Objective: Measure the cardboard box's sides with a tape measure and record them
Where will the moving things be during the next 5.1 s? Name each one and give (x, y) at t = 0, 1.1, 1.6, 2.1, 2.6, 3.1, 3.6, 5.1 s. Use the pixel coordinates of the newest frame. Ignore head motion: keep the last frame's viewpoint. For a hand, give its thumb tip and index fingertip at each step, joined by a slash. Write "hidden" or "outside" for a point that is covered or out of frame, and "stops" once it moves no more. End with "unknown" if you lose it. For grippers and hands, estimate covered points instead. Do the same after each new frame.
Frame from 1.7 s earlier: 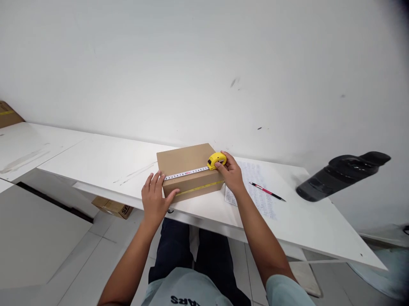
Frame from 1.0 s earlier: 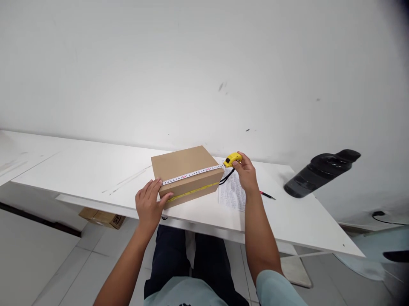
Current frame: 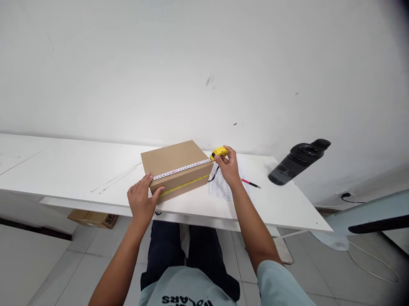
cardboard box with yellow tape: (176, 168) hidden hidden (153, 187) (160, 190) (168, 185) (172, 183) (176, 172)
yellow tape measure: (219, 153) (226, 209) (224, 206) (220, 198) (235, 165) (243, 173) (227, 173) (196, 177)
red and black pen: (248, 183) (248, 183) (248, 183) (248, 183) (248, 183) (248, 183) (248, 183) (294, 177)
right hand: (216, 155)/(223, 145) (233, 209)/(229, 206) (219, 210)/(235, 205) (212, 200)/(225, 188) (223, 172)/(231, 154) (233, 178)/(241, 161) (215, 176)/(224, 165) (287, 185)/(279, 190)

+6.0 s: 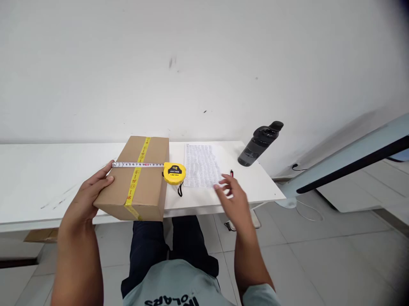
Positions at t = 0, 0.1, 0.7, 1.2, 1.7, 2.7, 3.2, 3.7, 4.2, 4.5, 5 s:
yellow tape measure: (174, 173) (173, 173) (169, 173) (146, 167) (142, 168) (146, 162) stops
red and black pen: (231, 175) (231, 175) (231, 175) (231, 175) (231, 175) (229, 183) (241, 200) (216, 171) stops
sheet of paper with handwriting: (201, 166) (201, 166) (201, 166) (201, 166) (201, 166) (200, 169) (194, 206) (193, 212) stops
left hand: (116, 175)/(111, 164) (116, 175)/(111, 163) (109, 179)/(106, 164) (81, 184)/(83, 175) (71, 191)/(76, 183) (215, 197)/(210, 184) (210, 203)/(200, 185) (208, 212)/(204, 195) (208, 212)/(205, 195) unknown
right hand: (213, 185)/(218, 175) (191, 188)/(198, 168) (170, 174)/(172, 159) (148, 172)/(147, 157) (141, 163)/(144, 160) (230, 169)/(226, 168) (223, 186)/(243, 167) (202, 165)/(202, 170) (201, 168)/(205, 175) stops

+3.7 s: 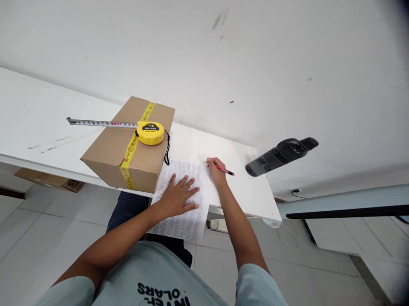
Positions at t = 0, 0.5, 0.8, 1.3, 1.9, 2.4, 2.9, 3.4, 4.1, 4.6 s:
yellow tape measure: (151, 133) (151, 133) (151, 133) (151, 133) (151, 133) (151, 133) (151, 133) (151, 133) (151, 133) (167, 143)
red and black pen: (221, 168) (219, 166) (219, 166) (220, 166) (220, 167) (220, 167) (220, 167) (223, 169) (202, 162) (202, 162)
right hand: (208, 158)/(205, 163) (205, 160)/(206, 169) (206, 160)/(206, 168) (206, 160)/(207, 168) (206, 161)/(208, 170) (207, 161)/(209, 169) (208, 161)/(210, 170) (213, 159)/(211, 165) (181, 157)/(178, 139) (171, 154)/(168, 132)

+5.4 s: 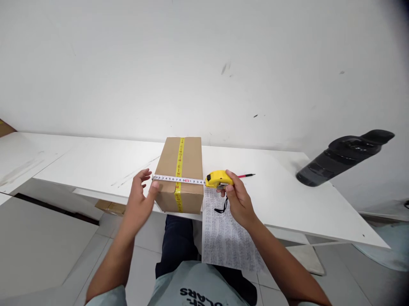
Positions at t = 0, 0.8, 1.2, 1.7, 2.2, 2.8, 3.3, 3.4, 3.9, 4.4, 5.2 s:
cardboard box with yellow tape: (179, 174) (194, 175) (190, 176) (192, 174) (194, 171) (195, 171) (193, 171) (192, 171) (194, 169) (195, 170) (199, 167)
yellow tape measure: (219, 178) (238, 165) (218, 156) (216, 159) (220, 159) (223, 158) (219, 159) (219, 158) (221, 158) (221, 159) (251, 152)
left hand: (156, 182)/(149, 170) (182, 206)/(189, 210) (173, 193)/(159, 180) (174, 189)/(170, 179) (189, 197)/(160, 177) (184, 192)/(158, 176) (185, 191)/(163, 177) (189, 192)/(160, 172) (185, 187)/(166, 169) (184, 188)/(165, 168) (181, 185)/(170, 170)
right hand: (228, 188)/(224, 173) (235, 164)/(244, 156) (209, 160)/(216, 144) (210, 160)/(210, 146) (208, 167)/(217, 153) (210, 161)/(228, 141) (209, 161)/(219, 147) (207, 163)/(220, 147) (211, 160)/(221, 147) (210, 161)/(220, 149) (237, 155)/(249, 143)

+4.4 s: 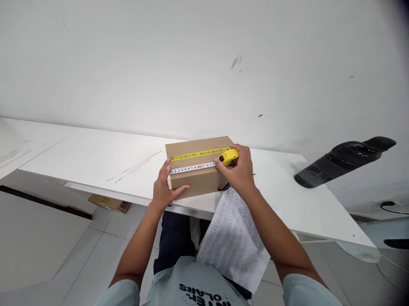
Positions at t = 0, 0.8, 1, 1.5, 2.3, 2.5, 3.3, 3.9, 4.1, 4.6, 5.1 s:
cardboard box with yellow tape: (199, 167) (203, 164) (200, 164) (199, 161) (211, 163) (208, 163) (208, 163) (206, 164) (205, 164) (202, 163) (200, 163)
yellow tape measure: (229, 157) (260, 151) (258, 147) (265, 154) (182, 209) (188, 219) (179, 222) (220, 234) (246, 218) (278, 163) (268, 153)
left hand: (188, 186)/(170, 165) (185, 183)/(174, 166) (184, 182)/(174, 166) (184, 180)/(174, 162) (187, 182)/(176, 165) (189, 184)/(177, 166) (187, 183)/(177, 166) (185, 180)/(175, 166) (184, 179)/(174, 166) stops
right hand: (217, 159)/(228, 147) (245, 154)/(257, 142) (247, 152)/(255, 141) (269, 168)/(283, 156) (231, 211)/(225, 205) (187, 229)/(189, 215) (175, 232)/(179, 216) (216, 233)/(212, 230) (250, 208)/(236, 220) (283, 172)/(273, 157) (271, 150)/(263, 155)

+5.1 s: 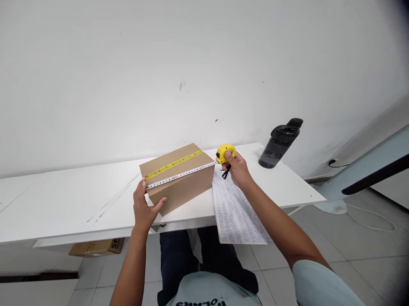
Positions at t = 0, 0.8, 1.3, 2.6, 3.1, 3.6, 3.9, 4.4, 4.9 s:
cardboard box with yellow tape: (177, 177) (171, 174) (154, 168) (163, 187) (162, 186) (163, 183) (162, 184) (162, 179) (162, 179)
yellow tape measure: (226, 154) (219, 168) (207, 168) (213, 174) (212, 175) (205, 174) (189, 172) (192, 171) (189, 181)
sheet of paper with handwriting: (236, 211) (236, 211) (236, 211) (236, 211) (236, 211) (236, 211) (236, 211) (237, 203) (224, 198)
left hand: (164, 196)/(145, 181) (162, 191)/(148, 179) (134, 170)/(120, 174) (139, 188)/(136, 177) (143, 183)/(143, 172) (143, 180)/(144, 171) stops
right hand: (227, 151)/(225, 155) (213, 165)/(209, 163) (198, 171)/(200, 168) (209, 180)/(210, 167) (209, 182)/(211, 170) (201, 180)/(205, 170) (185, 180)/(188, 170) (222, 195)/(221, 182) (213, 186)/(211, 179)

